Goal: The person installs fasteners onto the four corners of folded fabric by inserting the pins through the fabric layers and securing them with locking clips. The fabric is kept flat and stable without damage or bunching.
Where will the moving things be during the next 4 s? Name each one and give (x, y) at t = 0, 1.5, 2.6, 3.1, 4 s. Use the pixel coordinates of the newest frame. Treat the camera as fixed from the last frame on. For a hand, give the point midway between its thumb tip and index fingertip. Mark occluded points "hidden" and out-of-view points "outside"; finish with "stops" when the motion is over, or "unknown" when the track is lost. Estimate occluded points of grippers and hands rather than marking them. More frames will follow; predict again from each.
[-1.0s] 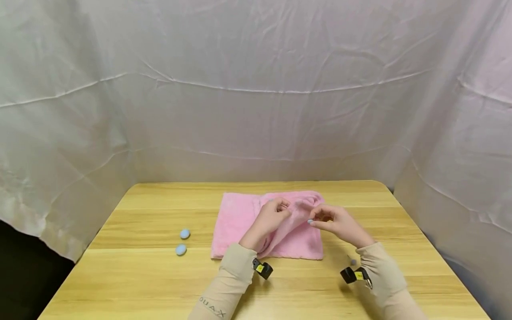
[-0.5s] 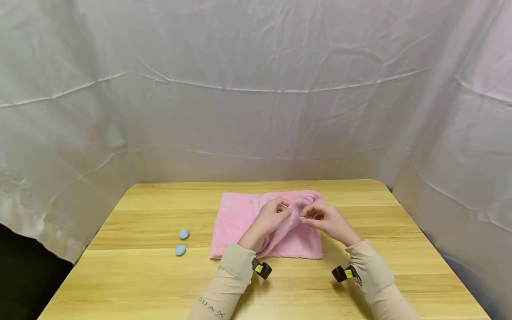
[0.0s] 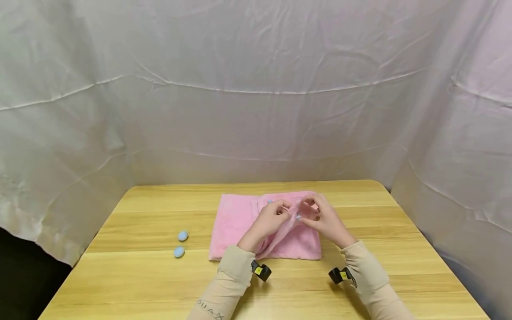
round blue fastener cap: (183, 236) (183, 236) (184, 235) (188, 230) (229, 200)
left hand: (294, 212) (287, 217) (189, 236) (192, 231) (235, 200)

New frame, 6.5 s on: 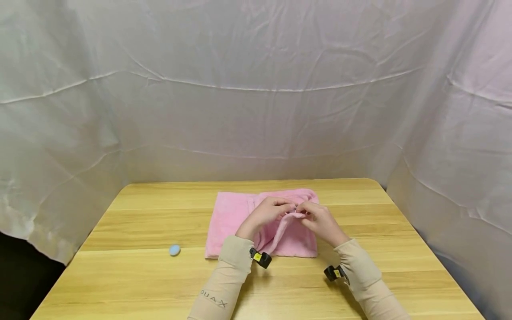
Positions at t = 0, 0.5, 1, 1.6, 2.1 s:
small blue fastener pin: hidden hidden hidden (291, 214) (269, 201)
left hand: (297, 207) (294, 202) (292, 215) (288, 210) (264, 200)
right hand: (299, 217) (299, 215) (296, 217) (302, 212) (327, 213)

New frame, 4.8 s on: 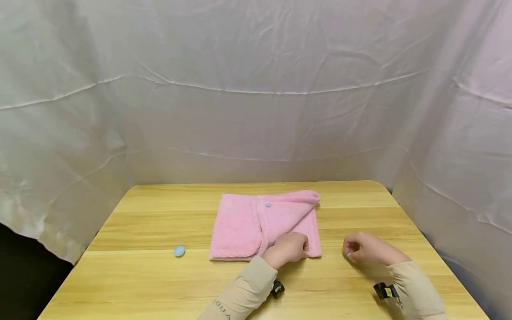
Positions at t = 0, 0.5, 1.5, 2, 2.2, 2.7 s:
small blue fastener pin: (349, 256) (334, 238) (299, 228) (295, 225) (295, 224) hidden
left hand: (306, 254) (301, 237) (290, 220) (291, 220) (292, 221) (295, 224)
right hand: (353, 256) (334, 238) (300, 229) (298, 222) (299, 215) (298, 221)

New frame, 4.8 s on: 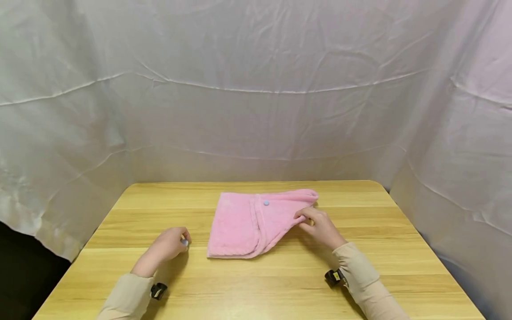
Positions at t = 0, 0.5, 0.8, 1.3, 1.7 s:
round blue fastener cap: (186, 243) (213, 224) (235, 216) (270, 208) (285, 206)
left hand: (188, 245) (217, 225) (238, 217) (275, 208) (288, 205)

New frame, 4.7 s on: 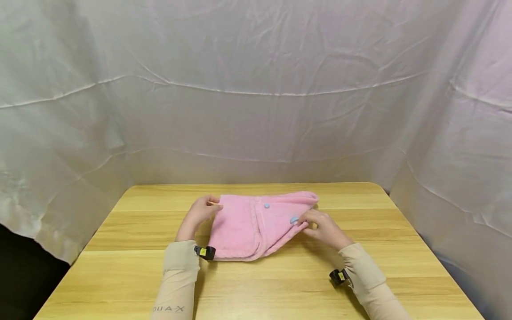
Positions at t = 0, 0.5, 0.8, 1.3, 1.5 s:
round blue fastener cap: (294, 220) (296, 224) (300, 234) (303, 243) (303, 243)
left hand: (222, 204) (220, 216) stops
right hand: (300, 227) (301, 231) (305, 241) (312, 247) (304, 229)

